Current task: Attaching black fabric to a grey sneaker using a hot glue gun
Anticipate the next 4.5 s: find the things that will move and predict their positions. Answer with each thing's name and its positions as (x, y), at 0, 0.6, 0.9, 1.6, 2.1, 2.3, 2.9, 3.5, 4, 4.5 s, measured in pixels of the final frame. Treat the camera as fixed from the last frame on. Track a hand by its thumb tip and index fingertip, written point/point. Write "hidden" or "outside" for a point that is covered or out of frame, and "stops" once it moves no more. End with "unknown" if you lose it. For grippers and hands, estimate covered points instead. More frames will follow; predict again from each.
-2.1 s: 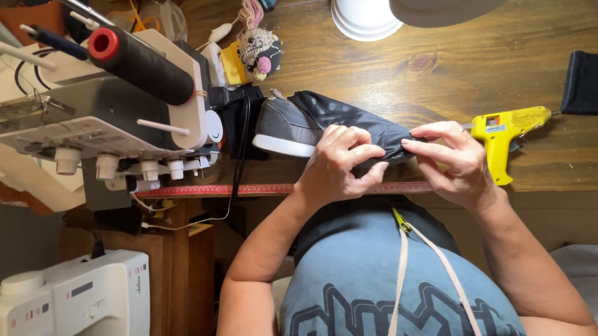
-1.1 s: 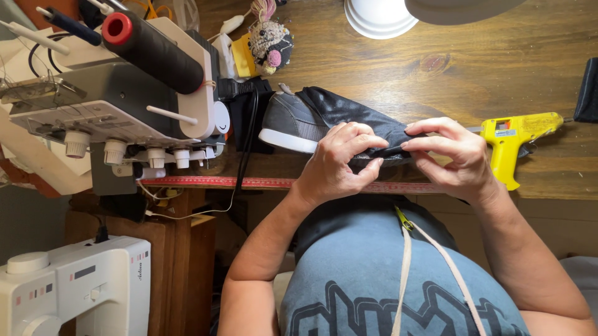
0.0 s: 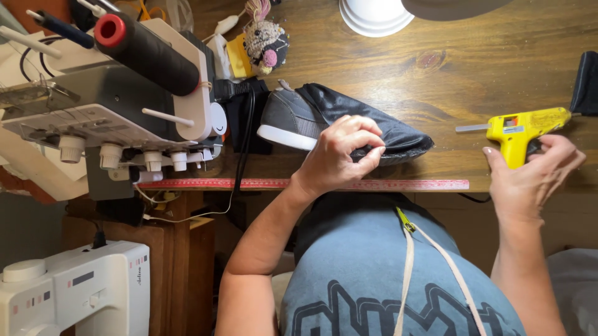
yellow hot glue gun: (521, 131) (485, 187) (458, 185) (445, 184) (462, 178) (460, 178) (462, 180) (508, 161) (515, 115) (515, 115)
left hand: (381, 148)/(380, 150) (379, 146)/(375, 147) (378, 145)/(373, 147) (376, 144)/(373, 146) (375, 144)/(372, 145) (376, 144)/(372, 145) (378, 144)/(375, 144) (388, 163)/(394, 139) (398, 176)/(388, 150) (390, 157)/(390, 149)
right hand: (485, 151)/(543, 144) (459, 219)/(468, 198) (437, 214)/(438, 190) (423, 206)/(424, 192) (435, 191)/(440, 182) (431, 193)/(437, 183) (433, 190)/(435, 182) (492, 179)/(523, 172) (466, 147)/(465, 127) (411, 144)/(412, 132)

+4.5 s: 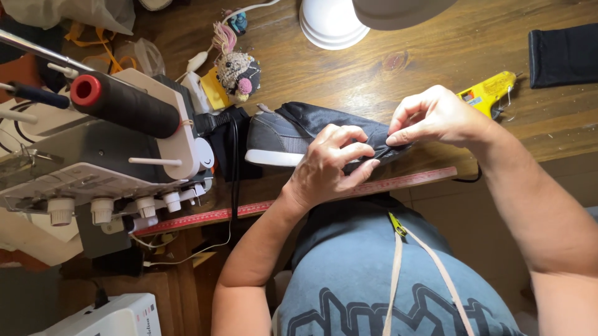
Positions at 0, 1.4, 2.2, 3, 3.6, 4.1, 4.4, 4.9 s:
grey sneaker covered with black fabric: (327, 134) (320, 136) (316, 135) (317, 144) (313, 138) (327, 157) (329, 146) (339, 146)
left hand: (375, 162)/(374, 154) (353, 166)/(349, 148) (352, 163)/(349, 148) (296, 178)/(278, 123) (312, 167)/(263, 124) (303, 195)/(287, 177) (323, 181)/(281, 141) (312, 138)/(298, 144)
right hand: (393, 145)/(391, 134) (358, 152)/(370, 134) (361, 186)/(354, 162) (347, 168)/(358, 136) (331, 166)/(336, 115) (388, 191)/(407, 121) (373, 188)/(379, 152) (405, 164)/(411, 163)

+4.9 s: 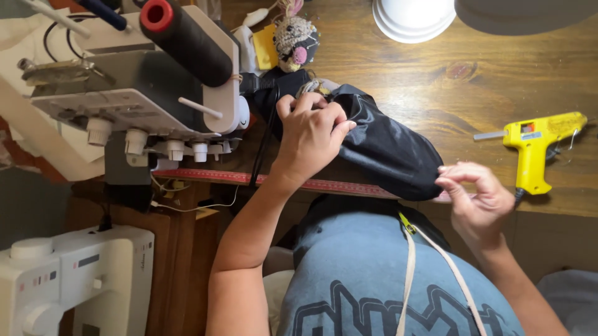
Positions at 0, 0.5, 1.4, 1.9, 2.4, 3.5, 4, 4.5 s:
grey sneaker covered with black fabric: (378, 142) (375, 138) (391, 113) (385, 118) (395, 124) (406, 130) (407, 122) (404, 117)
left hand: (354, 126)/(338, 129) (361, 137)/(341, 115) (396, 180)/(333, 126) (370, 177)/(321, 118) (383, 179)/(350, 107) (375, 171)/(344, 112) (385, 164)/(367, 94) (384, 166)/(370, 98)
right hand: (440, 178)/(448, 179) (410, 191)/(425, 197) (426, 72)/(422, 72) (416, 92)/(445, 94) (404, 104)/(456, 99) (444, 119)/(464, 119) (433, 112)/(452, 113) (482, 96)/(471, 79)

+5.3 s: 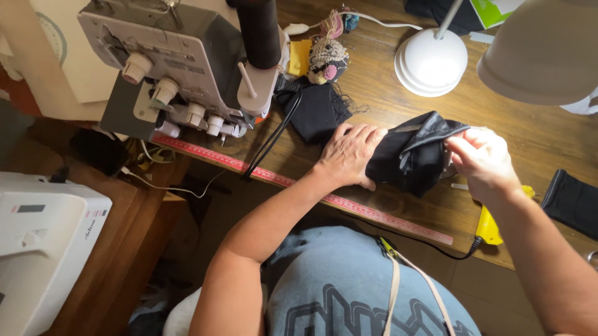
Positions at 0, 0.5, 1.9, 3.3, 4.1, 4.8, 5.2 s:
grey sneaker covered with black fabric: (413, 152) (416, 155) (401, 167) (399, 153) (384, 144) (403, 152) (403, 151)
left hand: (374, 190)/(383, 130) (383, 193)/(388, 123) (386, 143)/(369, 147) (399, 178)/(403, 168) (412, 180)/(423, 121) (445, 121)/(449, 119) (441, 149)/(444, 111)
right hand: (446, 138)/(453, 150) (435, 146)/(465, 153) (480, 149)/(471, 155) (464, 125)/(437, 136) (451, 112)/(398, 135) (443, 185)/(453, 153) (458, 157)/(451, 144)

